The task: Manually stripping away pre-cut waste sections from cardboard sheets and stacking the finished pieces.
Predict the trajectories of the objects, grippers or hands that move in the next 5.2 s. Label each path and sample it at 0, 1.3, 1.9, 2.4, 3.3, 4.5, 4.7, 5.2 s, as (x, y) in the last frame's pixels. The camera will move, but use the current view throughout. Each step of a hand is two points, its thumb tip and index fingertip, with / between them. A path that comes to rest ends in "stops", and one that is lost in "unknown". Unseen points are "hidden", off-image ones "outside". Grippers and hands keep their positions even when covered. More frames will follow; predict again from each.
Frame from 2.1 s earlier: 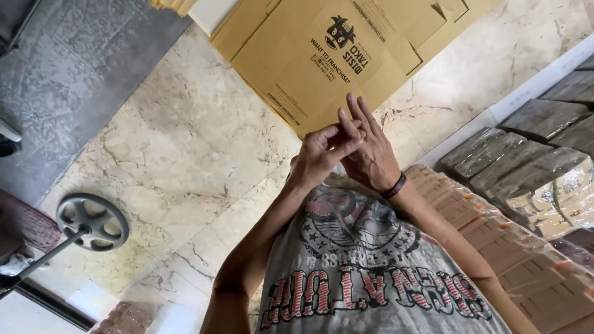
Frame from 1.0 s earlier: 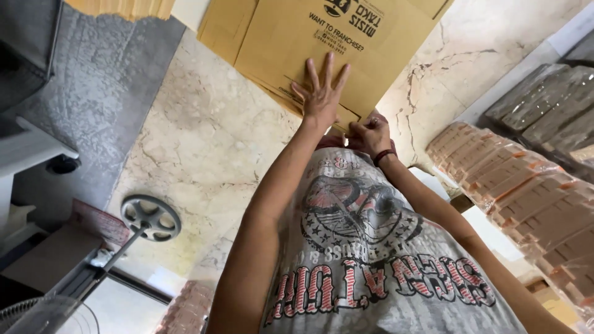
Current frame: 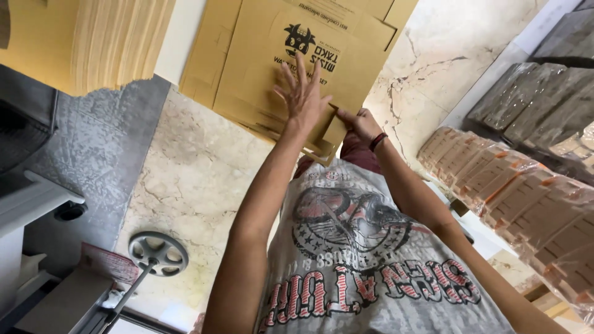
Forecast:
die-cut cardboard sheet: (311, 51) (306, 44) (333, 10) (376, 42) (324, 25) (299, 19) (302, 17) (307, 17)
left hand: (329, 99)/(317, 62) (324, 88)/(320, 46) outside outside (345, 105)/(340, 98) outside outside (388, 8)/outside
right hand: (332, 110)/(339, 123) (341, 90)/(341, 101) (323, 93)/(334, 91) (379, 114)/(387, 110) outside outside outside outside

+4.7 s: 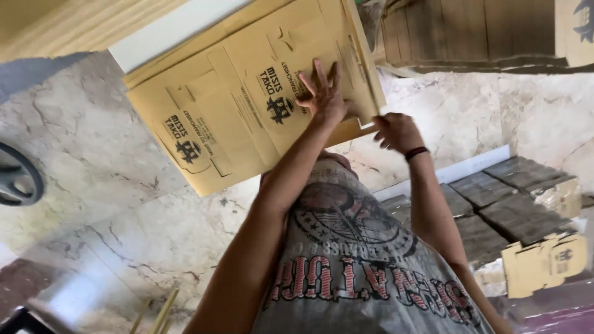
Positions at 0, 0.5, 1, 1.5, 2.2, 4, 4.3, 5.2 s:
die-cut cardboard sheet: (252, 97) (258, 98) (262, 97) (258, 93) (259, 86) (262, 80) (256, 82) (245, 107)
left hand: (352, 98)/(335, 56) (314, 131)/(334, 85) (287, 99)/(327, 80) (282, 91)/(323, 89) (310, 99)/(317, 78) (340, 139)/(356, 106) (333, 144)/(351, 123) (354, 130)/(360, 100)
right hand: (373, 116)/(375, 125) (322, 132)/(322, 126) (322, 123)/(323, 136) (311, 114)/(312, 113) (379, 101)/(377, 109) (351, 97)/(358, 90) (361, 106)/(355, 90) (457, 135)/(466, 136)

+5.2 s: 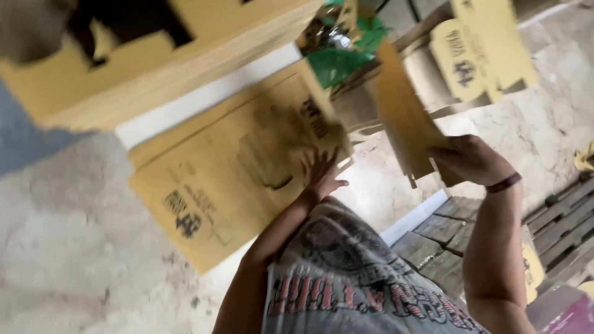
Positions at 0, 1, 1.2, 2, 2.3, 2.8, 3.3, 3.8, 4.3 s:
die-cut cardboard sheet: (241, 181) (236, 169) (236, 169) (236, 169) (243, 163) (252, 159) (259, 161) (267, 162) (262, 163)
printed cardboard box blank: (410, 116) (453, 54) (444, 55) (451, 66) (451, 66) hidden hidden hidden hidden
left hand: (347, 178)/(348, 154) (428, 69)/(424, 23) (424, 64)/(421, 29) (271, 161)/(248, 146) (197, 249)/(178, 270) (200, 261)/(183, 260) (243, 212)/(220, 205) (272, 188)/(233, 171) (265, 208)/(256, 169)
right hand: (433, 152)/(437, 154) (509, 76)/(518, 57) (502, 87)/(507, 65) (526, 101)/(545, 92) (368, 165)/(375, 162) (281, 201)/(275, 210) (284, 198)/(284, 205) (285, 198)/(297, 214) (266, 212)/(263, 215)

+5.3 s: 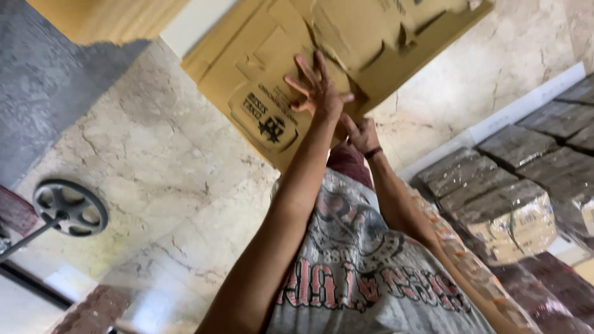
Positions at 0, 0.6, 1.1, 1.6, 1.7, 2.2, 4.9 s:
die-cut cardboard sheet: (325, 56) (322, 49) (332, 56) (323, 64) (323, 58) (318, 45) outside
left hand: (353, 93)/(312, 49) (355, 98)/(314, 52) (311, 132)/(313, 83) (300, 116)/(314, 84) (297, 110)/(305, 84) (271, 151)/(238, 154) outside
right hand: (341, 112)/(356, 130) (343, 117)/(358, 136) (318, 137)/(324, 140) (312, 133)/(313, 130) (317, 132)/(320, 133) (418, 58)/(420, 57) unknown

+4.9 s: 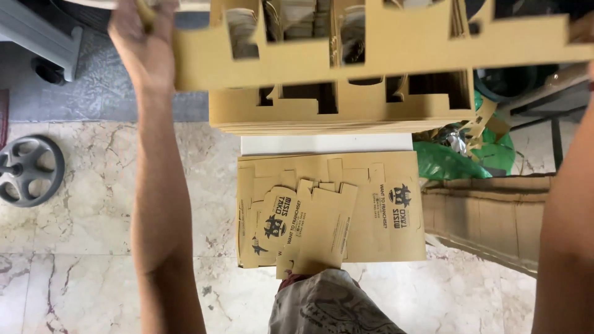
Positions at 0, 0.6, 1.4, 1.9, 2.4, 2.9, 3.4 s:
die-cut cardboard sheet: (348, 51) (338, 58) (338, 56) (337, 60) (331, 134) hidden hidden
left hand: (179, 10)/(156, 20) (260, 118)/(235, 56) (241, 129)/(245, 84) (247, 125)/(249, 78) (263, 217)/(239, 192) (274, 244)/(250, 226) (264, 248)/(251, 224)
right hand: (587, 7)/(572, 32) (457, 101)/(479, 62) (456, 89)/(471, 62) (467, 75)/(483, 71) (418, 211)/(415, 195) (328, 242)/(335, 210) (332, 245)/(337, 227)

